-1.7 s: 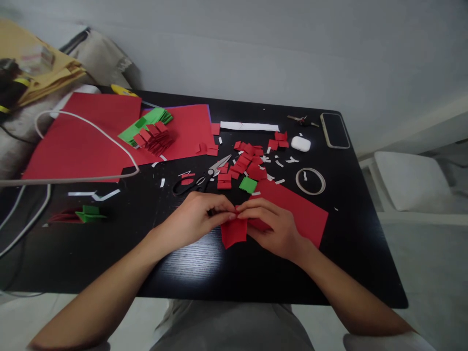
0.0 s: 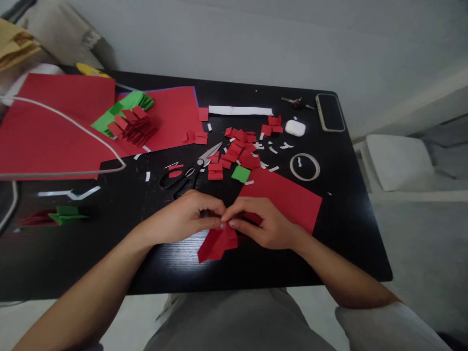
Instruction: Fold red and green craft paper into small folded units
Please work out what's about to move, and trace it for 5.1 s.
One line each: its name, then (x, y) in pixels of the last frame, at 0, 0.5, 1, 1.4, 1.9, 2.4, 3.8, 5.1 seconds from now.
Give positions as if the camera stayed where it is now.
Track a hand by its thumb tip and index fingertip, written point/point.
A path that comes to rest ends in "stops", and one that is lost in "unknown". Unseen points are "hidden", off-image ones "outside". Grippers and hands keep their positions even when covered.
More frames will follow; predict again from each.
small creased red paper piece: (219, 242) (215, 236) (218, 238) (220, 240) (220, 241) (222, 244) (223, 245) (223, 251)
left hand: (226, 221)/(224, 229) (222, 217)/(225, 221) (223, 217)/(227, 221) (226, 218)/(227, 223) (224, 219)/(226, 224) (218, 224)/(224, 228) (224, 228)/(227, 234) (213, 233)/(224, 239)
right hand: (231, 222)/(223, 222) (234, 228)/(225, 217) (234, 224)/(225, 216) (235, 228)/(227, 218) (232, 229)/(227, 221) (231, 232)/(227, 227) (233, 233)/(231, 231) (230, 237)/(228, 235)

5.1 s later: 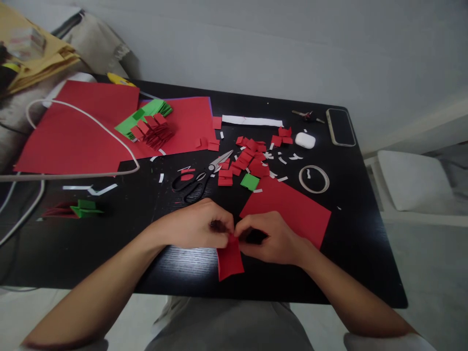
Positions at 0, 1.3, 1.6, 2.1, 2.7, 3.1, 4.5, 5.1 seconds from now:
small creased red paper piece: (230, 257) (240, 217) (239, 212) (243, 208) (240, 204) (239, 203) (242, 203) (238, 208)
left hand: (220, 238)/(230, 245) (232, 215)/(228, 213) (232, 210)/(238, 194) (227, 208)/(239, 211) (242, 201)/(235, 206) (245, 205)/(233, 209) (239, 201)/(230, 209) (234, 204)/(234, 203)
right hand: (237, 244)/(235, 241) (246, 217)/(249, 212) (247, 213)/(251, 199) (250, 201)/(248, 208) (244, 204)/(245, 207) (242, 206)/(243, 208) (245, 201)/(248, 204) (252, 210)/(250, 206)

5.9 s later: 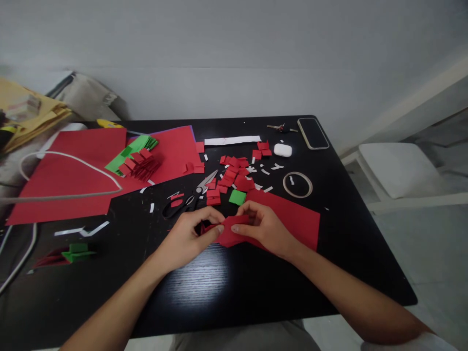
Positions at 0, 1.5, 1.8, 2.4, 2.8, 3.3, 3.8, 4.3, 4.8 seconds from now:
small creased red paper piece: (230, 231) (228, 232) (228, 227) (231, 217) (225, 216) (228, 223) (229, 224) (228, 232) (227, 229)
left hand: (224, 226)/(226, 224) (223, 226)/(224, 230) (219, 220)/(218, 225) (229, 218)/(222, 224) (235, 229)/(234, 226) (225, 219)/(223, 216) (217, 215)/(221, 221) (228, 223)/(225, 226) (211, 210)/(207, 220)
right hand: (230, 230)/(238, 220) (230, 226)/(230, 228) (236, 216)/(239, 221) (229, 231)/(230, 214) (233, 219)/(235, 214) (234, 220)/(234, 215) (236, 219)/(235, 218) (231, 228)/(234, 218) (233, 224)/(234, 216)

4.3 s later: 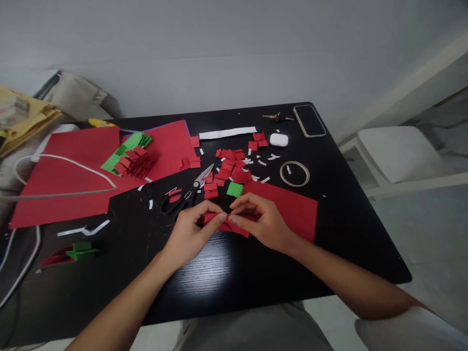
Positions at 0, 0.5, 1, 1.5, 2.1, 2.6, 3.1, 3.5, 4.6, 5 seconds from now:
small creased red paper piece: (227, 223) (225, 220) (228, 211) (230, 223) (229, 225) (226, 225) (228, 224) (228, 225) (228, 226) (226, 223)
left hand: (226, 215)/(223, 218) (209, 202)/(206, 213) (227, 216)/(222, 217) (224, 214)/(224, 213) (217, 217)/(226, 221) (223, 213)/(225, 216) (224, 215)/(227, 215) (224, 215)/(227, 216) (225, 216)/(227, 218) (223, 209)/(224, 215)

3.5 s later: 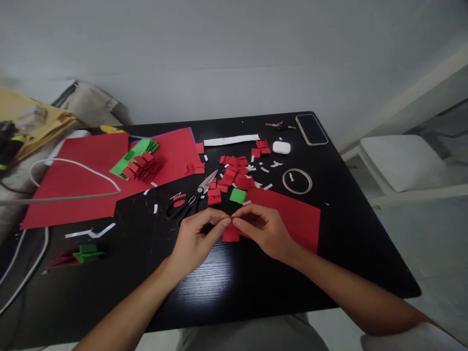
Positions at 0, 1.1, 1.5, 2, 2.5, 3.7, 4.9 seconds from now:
small creased red paper piece: (231, 231) (231, 232) (229, 229) (233, 223) (232, 224) (233, 222) (228, 221)
left hand: (228, 221)/(230, 222) (229, 222)/(230, 224) (227, 215)/(227, 221) (225, 220)/(225, 218) (227, 216)/(223, 219) (228, 223)/(225, 220) (223, 212)/(220, 216)

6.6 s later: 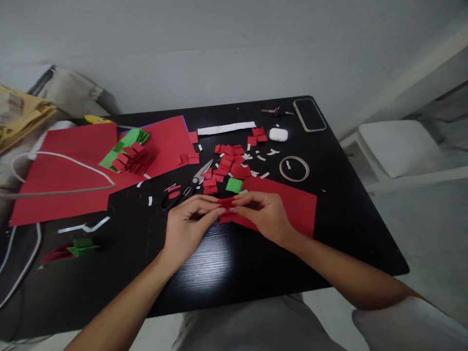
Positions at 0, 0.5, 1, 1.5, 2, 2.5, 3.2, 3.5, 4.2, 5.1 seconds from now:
small creased red paper piece: (227, 209) (226, 209) (227, 212) (230, 218) (230, 210) (230, 215) (231, 214) (225, 208) (233, 193) (224, 194)
left hand: (222, 209)/(222, 209) (223, 207)/(215, 206) (224, 205)/(217, 204) (227, 208)/(221, 207) (224, 207)/(219, 204) (225, 208)/(221, 211) (226, 211)/(218, 199) (225, 210)/(226, 194) (229, 214)/(223, 206) (226, 211)/(214, 205)
right hand: (229, 209)/(232, 206) (228, 209)/(236, 203) (229, 205)/(235, 201) (229, 204)/(234, 204) (231, 205)/(234, 201) (230, 205)/(230, 203) (229, 208)/(237, 202) (235, 216)/(236, 211) (229, 207)/(232, 207) (229, 212)/(239, 201)

